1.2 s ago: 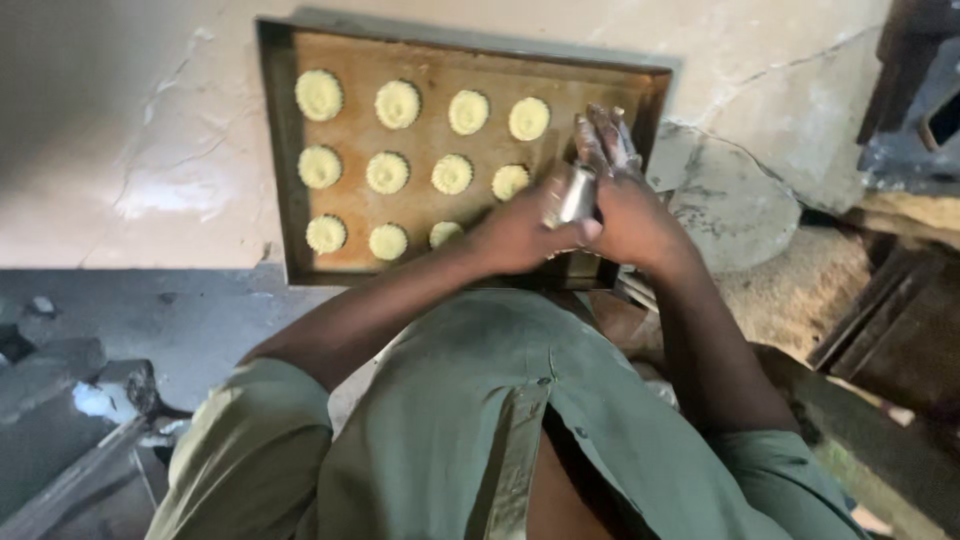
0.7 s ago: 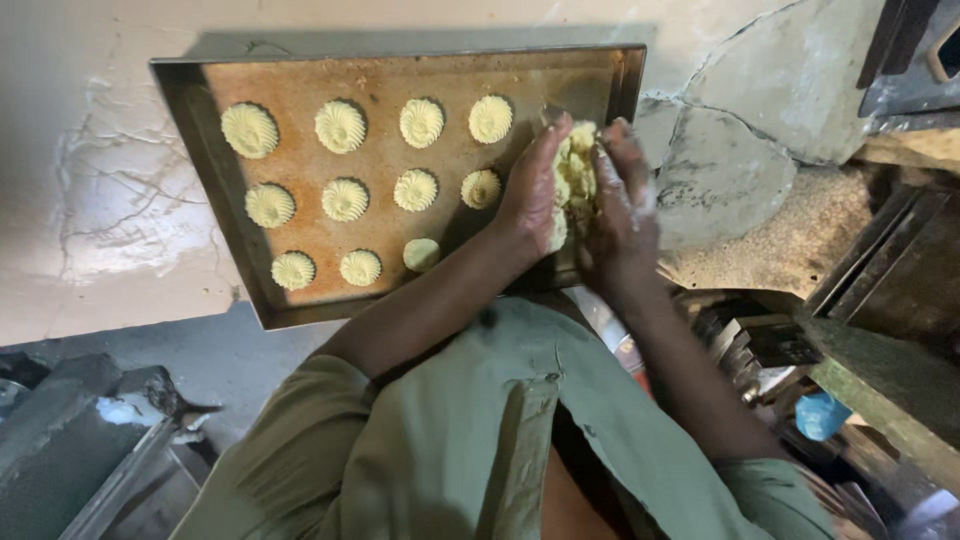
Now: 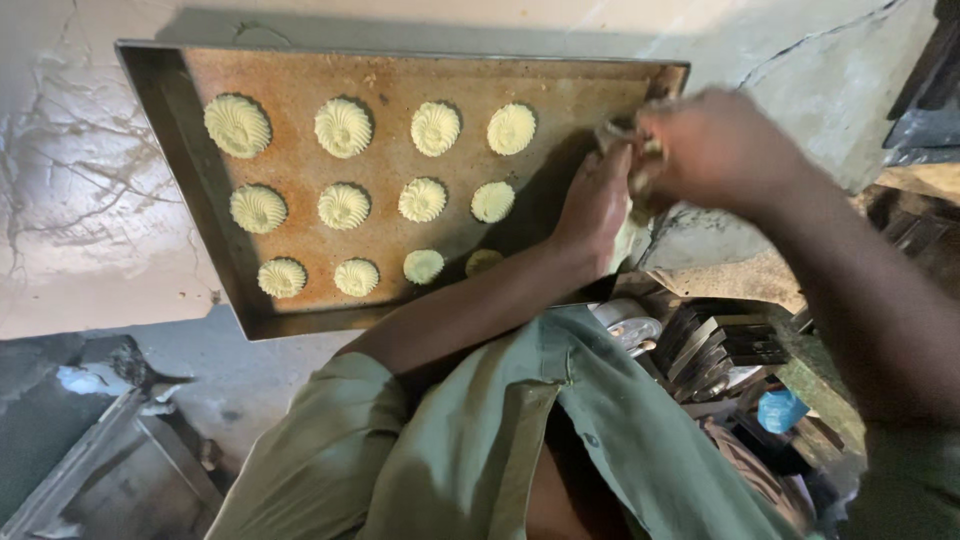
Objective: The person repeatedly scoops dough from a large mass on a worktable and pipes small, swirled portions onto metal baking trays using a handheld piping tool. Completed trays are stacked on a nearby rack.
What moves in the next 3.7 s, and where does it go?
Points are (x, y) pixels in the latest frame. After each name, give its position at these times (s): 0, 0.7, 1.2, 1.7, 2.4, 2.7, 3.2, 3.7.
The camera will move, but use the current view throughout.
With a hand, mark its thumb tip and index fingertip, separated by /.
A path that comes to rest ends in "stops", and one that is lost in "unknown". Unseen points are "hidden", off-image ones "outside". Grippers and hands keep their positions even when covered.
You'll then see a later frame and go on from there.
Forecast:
metal piping nozzle: (617, 137) (611, 185) (575, 195) (588, 201) (626, 222) (653, 249) (596, 226) (573, 252)
lump of yellow dough: (633, 210) (626, 253) (609, 268) (604, 246) (636, 292) (624, 308) (576, 287) (581, 317)
left hand: (623, 149)/(641, 156) (618, 194)/(641, 202) (593, 200)/(618, 200) (594, 213)/(621, 212) (625, 212)/(660, 203) (652, 250)/(662, 260) (601, 219)/(618, 230) (589, 250)/(597, 271)
right hand: (646, 178)/(655, 156) (642, 207)/(643, 198) (615, 213)/(609, 196) (637, 295)/(629, 245) (649, 315)/(685, 256) (628, 315)/(692, 198) (608, 241)/(621, 239) (586, 261)/(605, 257)

